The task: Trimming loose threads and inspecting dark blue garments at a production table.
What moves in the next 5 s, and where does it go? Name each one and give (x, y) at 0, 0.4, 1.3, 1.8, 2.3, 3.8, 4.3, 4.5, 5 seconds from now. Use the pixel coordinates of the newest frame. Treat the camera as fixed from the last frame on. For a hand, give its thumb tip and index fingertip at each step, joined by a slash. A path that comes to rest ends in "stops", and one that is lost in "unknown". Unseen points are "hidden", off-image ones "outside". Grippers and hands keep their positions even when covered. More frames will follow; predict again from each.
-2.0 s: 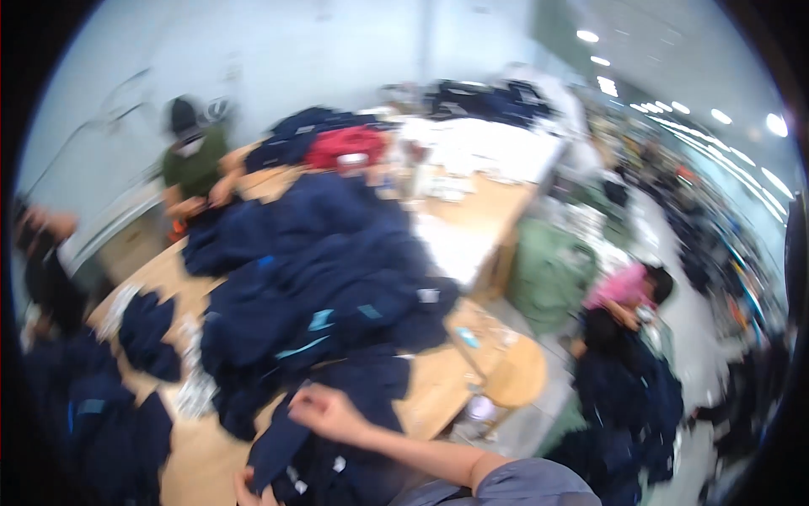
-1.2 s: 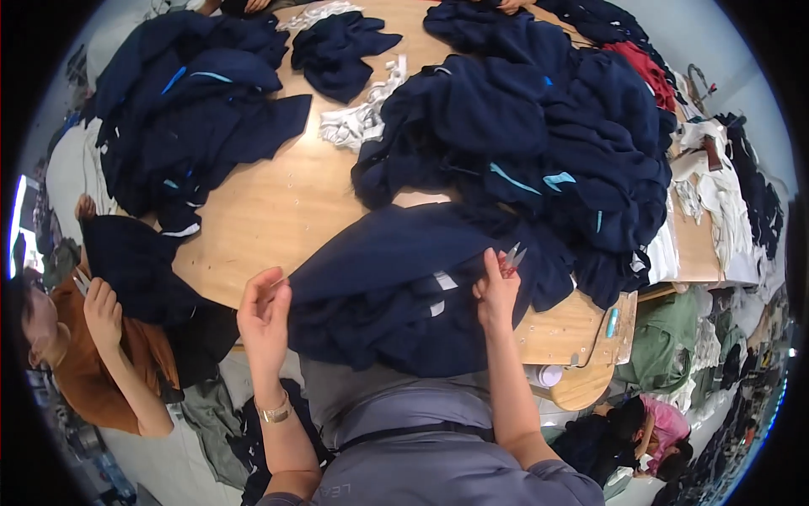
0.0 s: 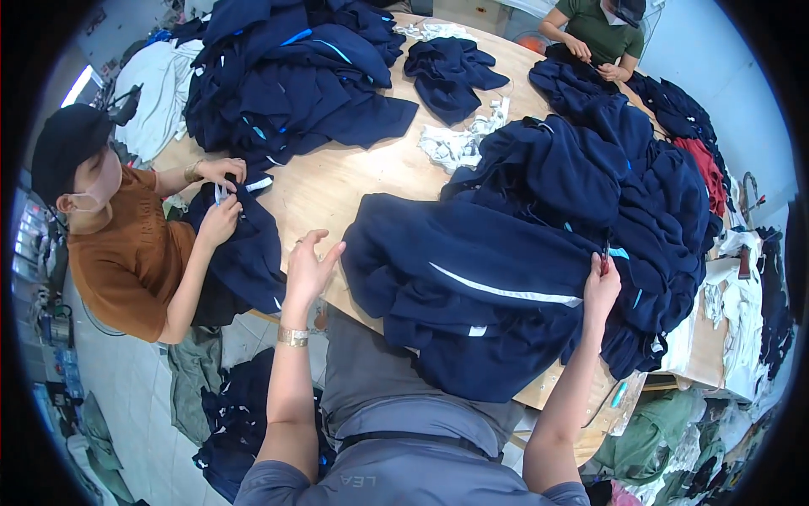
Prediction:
navy garment with white stripes: (461, 288) (481, 297) (456, 292) (422, 294) (506, 293) (455, 289) (460, 278) (461, 271) (464, 269)
red-handled thread snips: (605, 259) (649, 294) (474, 301) hidden hidden (516, 394) (458, 321) (458, 324) (463, 303)
left hand: (343, 246)/(324, 233) (384, 225)/(370, 227) (375, 261)/(368, 275) (458, 279)/(483, 283) (394, 253)/(420, 244) (368, 311)/(382, 321) (402, 312)/(424, 312) (414, 306)/(425, 311) (414, 290)/(430, 296)
right hand: (596, 254)/(597, 262) (636, 275)/(634, 272) (450, 298)/(461, 282) (460, 304)/(490, 285) (576, 323)/(595, 309) (507, 389)/(511, 364) (430, 324)/(447, 330) (432, 322)/(440, 329) (435, 305)/(446, 317)

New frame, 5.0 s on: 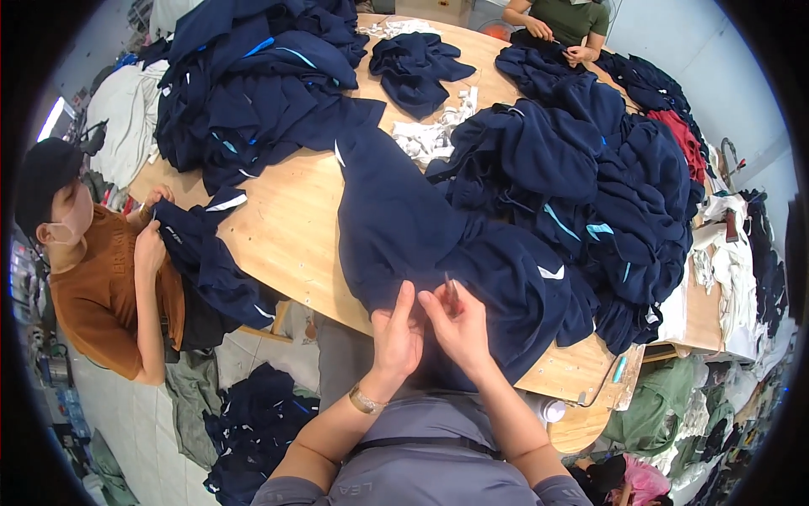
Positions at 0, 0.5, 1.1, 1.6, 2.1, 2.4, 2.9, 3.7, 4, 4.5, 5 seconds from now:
red-handled thread snips: (451, 293) (450, 295) (448, 297) (447, 300) (452, 307) (441, 316) (467, 291) (451, 298) (465, 291) (449, 332) (455, 304)
left hand: (400, 285)/(417, 290) (404, 271)/(420, 270) (410, 275)/(420, 277) (412, 279)/(417, 278) (414, 283)/(418, 279) (413, 287)/(420, 289) (409, 275)/(427, 272) (413, 277)/(424, 271) (412, 278)/(428, 271) (414, 277)/(414, 298) (405, 278)/(419, 284)
right hand: (423, 299)/(435, 309) (432, 349)/(433, 338) (440, 306)/(460, 301) (442, 308)/(462, 302) (453, 299)/(455, 279) (459, 299)/(455, 282) (455, 297)/(469, 292) (440, 307)/(465, 305) (451, 302)/(469, 305) (423, 337)/(437, 338) (445, 310)/(465, 312)

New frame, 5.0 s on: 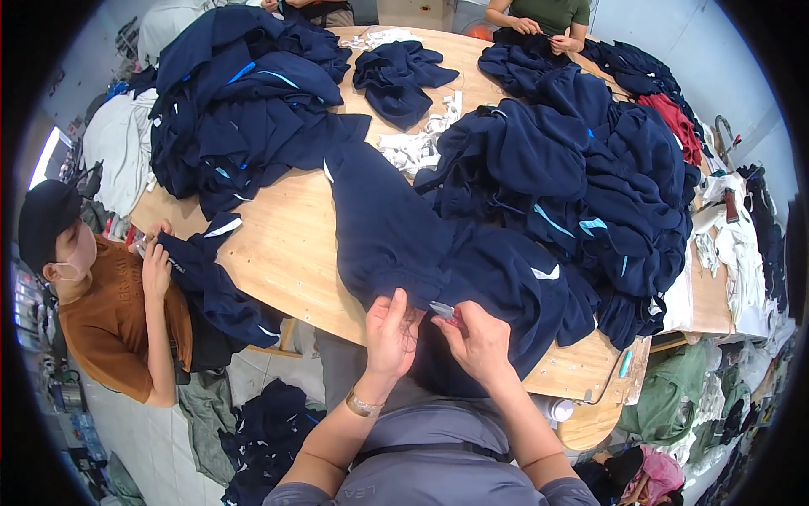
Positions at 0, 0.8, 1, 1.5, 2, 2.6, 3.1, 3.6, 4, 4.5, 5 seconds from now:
navy garment with white stripes: (449, 266) (448, 265) (448, 265) (448, 265) (450, 264) (457, 284) (466, 287) (463, 281) (461, 277) (457, 271) (453, 277)
red-handled thread snips: (446, 314) (441, 317) (441, 316) (445, 311) (481, 299) (528, 276) (521, 270) (519, 274) (496, 295) (478, 297) (474, 328)
left hand: (394, 292)/(408, 297) (396, 295)/(401, 306) (400, 295)/(400, 313) (402, 296)/(404, 311) (428, 314)/(429, 310) (417, 304)/(422, 289) (431, 313)/(458, 327) (414, 293)/(438, 296) (425, 294)/(440, 304) (419, 298)/(445, 303) (421, 284)/(438, 304)
right hand: (437, 320)/(457, 320) (434, 324)/(456, 323) (433, 324)/(457, 323) (434, 319)/(456, 318) (463, 290)/(477, 286) (497, 307)/(512, 297) (491, 288)/(505, 292) (485, 279)/(500, 287) (456, 304)/(483, 306) (446, 302)/(472, 304) (441, 332)/(465, 328)

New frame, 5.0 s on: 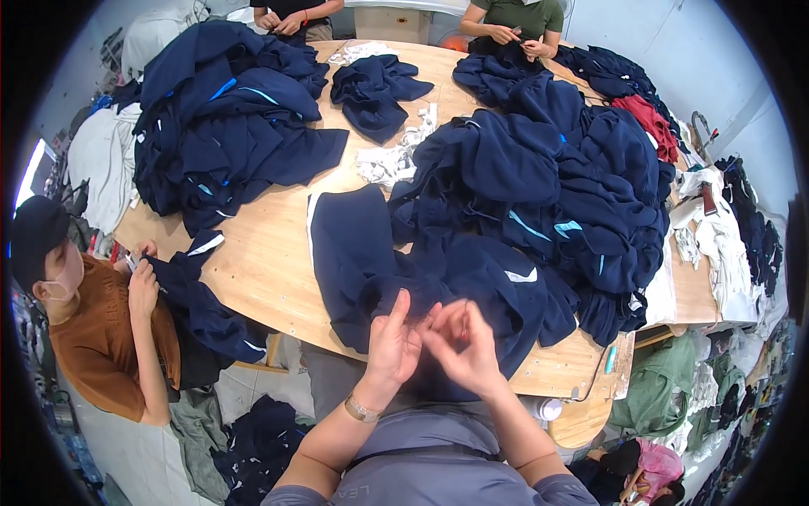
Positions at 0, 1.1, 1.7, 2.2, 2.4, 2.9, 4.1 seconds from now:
red-handled thread snips: (455, 333) (473, 291) (496, 308) (418, 384) (447, 351) (442, 316) (439, 316)
left hand: (401, 293)/(419, 312) (398, 299)/(427, 290) (397, 300)/(423, 295) (401, 297)/(411, 293) (389, 290)/(414, 292) (392, 294)/(417, 298) (406, 303)/(408, 331)
right hand: (423, 338)/(446, 333) (441, 305)/(449, 303) (472, 304)/(481, 307) (412, 384)/(426, 376) (427, 368)/(448, 348) (434, 328)/(460, 323) (434, 329)/(460, 320)

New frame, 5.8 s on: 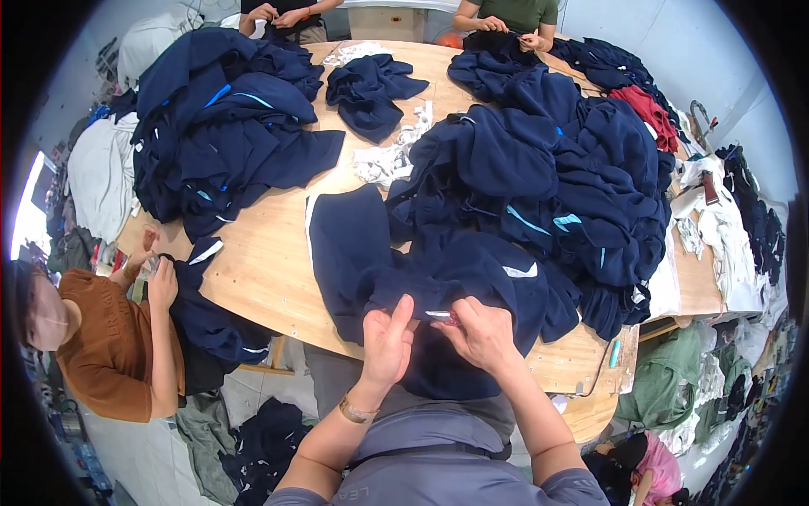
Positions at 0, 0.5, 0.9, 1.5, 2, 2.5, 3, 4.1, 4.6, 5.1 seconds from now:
red-handled thread snips: (442, 316) (440, 317) (441, 317) (441, 316) (457, 310) (460, 306) (430, 387) (447, 306) (457, 303) (481, 291)
left hand: (406, 297)/(417, 308) (402, 296)/(408, 321) (403, 295)/(417, 313) (405, 299)/(401, 334) (408, 296)/(411, 328) (408, 300)/(427, 311) (406, 288)/(419, 285) (416, 297)/(422, 303) (418, 300)/(423, 303) (419, 295)/(423, 311)
right hand: (435, 326)/(458, 319) (432, 329)/(454, 320) (429, 328)/(454, 321) (435, 328)/(458, 318) (441, 324)/(460, 317) (437, 300)/(444, 281) (423, 372)/(420, 350) (442, 317)/(462, 307) (447, 315)/(467, 304) (463, 305)/(476, 296)

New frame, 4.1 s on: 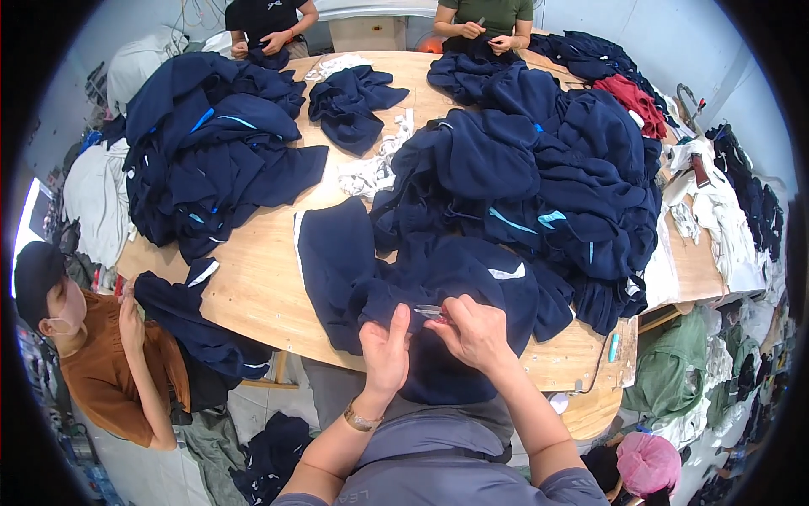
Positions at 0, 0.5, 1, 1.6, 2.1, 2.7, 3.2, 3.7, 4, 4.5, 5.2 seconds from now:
navy garment with white stripes: (421, 287) (422, 285) (425, 286) (474, 291) (455, 299) (405, 295) (409, 293) (410, 295) (398, 295) (366, 290) (353, 287)
red-handled thread snips: (432, 312) (442, 309) (465, 296) (441, 299) (476, 295) (457, 302) (440, 308) (425, 372) (416, 340) (434, 307) hidden
left hand: (400, 306)/(406, 311) (402, 309)/(408, 312) (402, 304)/(408, 320) (402, 316)/(395, 284) (386, 292)/(404, 290) (375, 309)/(395, 307) (402, 318)/(419, 320) (379, 293)/(413, 307) (375, 301)/(394, 297) (405, 289)/(419, 307) (392, 330)/(394, 338)
right hand: (428, 324)/(448, 313) (433, 322)/(453, 310) (447, 311)/(461, 301) (423, 306)/(434, 302) (468, 282)/(460, 287) (411, 297)/(412, 292) (418, 312)/(423, 303) (440, 354)/(423, 344) (428, 337)/(415, 311) (425, 306)/(428, 299) (429, 292)/(433, 284)

